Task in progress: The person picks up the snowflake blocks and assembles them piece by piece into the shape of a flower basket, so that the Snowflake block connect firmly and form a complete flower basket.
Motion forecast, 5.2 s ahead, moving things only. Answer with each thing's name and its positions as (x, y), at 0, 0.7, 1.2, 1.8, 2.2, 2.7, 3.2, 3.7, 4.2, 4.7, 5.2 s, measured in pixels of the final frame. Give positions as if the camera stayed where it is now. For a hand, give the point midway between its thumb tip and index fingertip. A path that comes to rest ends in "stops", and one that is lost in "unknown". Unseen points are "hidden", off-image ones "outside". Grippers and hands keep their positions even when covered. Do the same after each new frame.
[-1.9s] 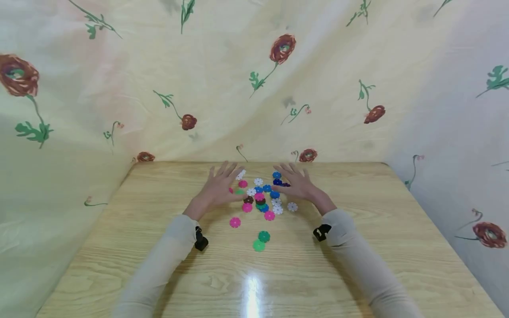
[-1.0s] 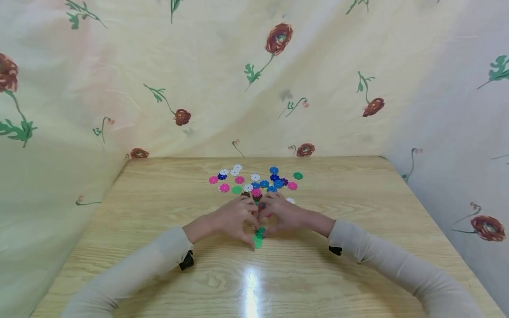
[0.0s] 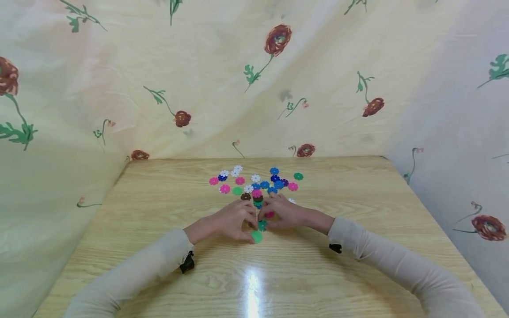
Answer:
light green snowflake block: (256, 237) (255, 231) (257, 222) (247, 185) (252, 178) (253, 169) (256, 169) (253, 169) (245, 163) stops
dark green snowflake block: (262, 225) (263, 224) (265, 217) (265, 186) (263, 175) (261, 167) (262, 168) (259, 169) (252, 162) stops
left hand: (265, 237) (266, 233) (266, 222) (256, 185) (259, 174) (259, 165) (261, 167) (261, 167) (253, 164) stops
right hand: (270, 226) (271, 225) (273, 215) (277, 187) (273, 175) (271, 167) (270, 167) (269, 168) (275, 196) (276, 213) (277, 207)

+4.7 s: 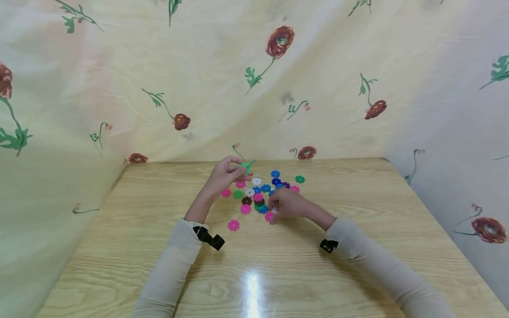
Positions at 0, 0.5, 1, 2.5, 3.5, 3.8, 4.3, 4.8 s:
dark green snowflake block: (250, 166) (249, 167) (249, 169) (254, 174) (246, 170) (243, 171) (235, 171) (237, 172)
pink snowflake block: (270, 216) (269, 211) (269, 166) (258, 168) (254, 166) (250, 169) (241, 171) (242, 172)
right hand: (277, 217) (278, 211) (276, 165) (268, 167) (264, 168) (261, 173) (273, 187) (294, 205)

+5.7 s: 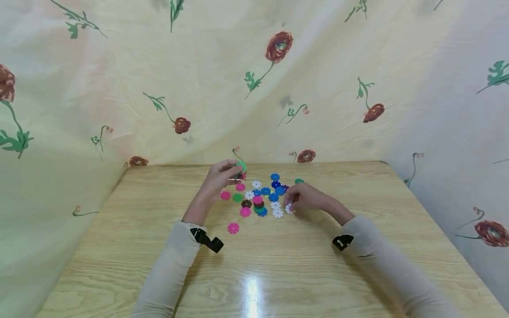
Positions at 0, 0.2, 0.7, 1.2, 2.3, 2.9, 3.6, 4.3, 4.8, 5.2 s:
white snowflake block: (289, 208) (283, 201) (262, 177) (258, 171) (255, 171) (256, 170) (250, 172) (247, 172) stops
right hand: (295, 208) (288, 199) (272, 177) (268, 172) (265, 171) (265, 171) (260, 173) (279, 196) (284, 212) (283, 213)

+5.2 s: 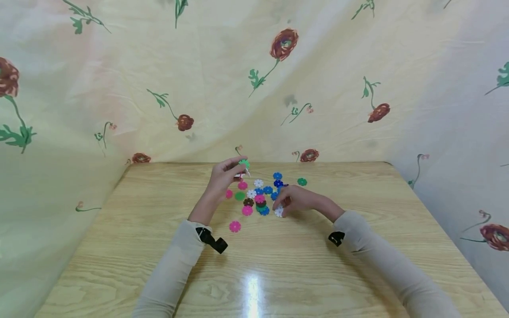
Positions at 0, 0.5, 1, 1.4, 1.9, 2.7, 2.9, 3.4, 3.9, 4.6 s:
white snowflake block: (280, 212) (281, 214) (271, 189) (263, 173) (260, 172) (259, 171) (259, 170) (256, 166) (254, 170) (247, 175)
right hand: (286, 213) (286, 215) (280, 188) (272, 172) (269, 171) (267, 170) (266, 170) (266, 168) (264, 173) (284, 196)

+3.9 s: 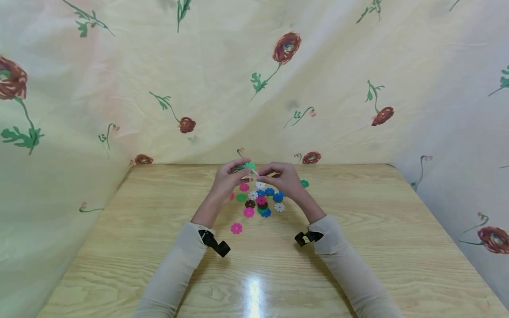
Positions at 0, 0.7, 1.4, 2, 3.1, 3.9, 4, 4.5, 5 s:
white snowflake block: (250, 176) (243, 179) (244, 182) (243, 183) (245, 181) (249, 185) (249, 185) (245, 177) (244, 178)
white snowflake block: (255, 173) (248, 178) (252, 181) (251, 183) (254, 180) (258, 183) (258, 182) (252, 176) (250, 178)
white snowflake block: (279, 207) (279, 207) (280, 208) (275, 196) (260, 174) (261, 179) (262, 179) (260, 174) (256, 180)
right hand: (266, 176) (285, 199) (286, 210) (282, 194) (270, 174) (269, 177) (269, 177) (268, 175) (265, 178)

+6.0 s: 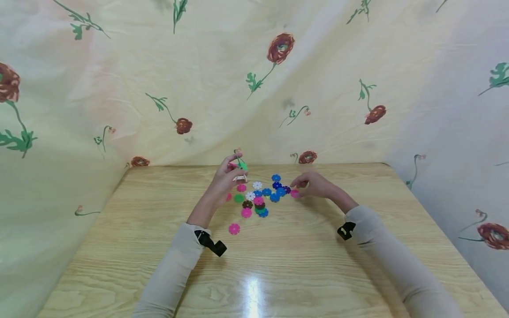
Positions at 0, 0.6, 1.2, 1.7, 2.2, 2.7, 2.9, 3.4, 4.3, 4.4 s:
pink snowflake block: (294, 193) (295, 194) (286, 187) (265, 174) (257, 175) (257, 176) (256, 175) (242, 173) hidden hidden
right hand: (301, 191) (302, 195) (293, 185) (274, 173) (266, 174) (265, 175) (262, 174) (273, 173) (281, 198) (282, 197)

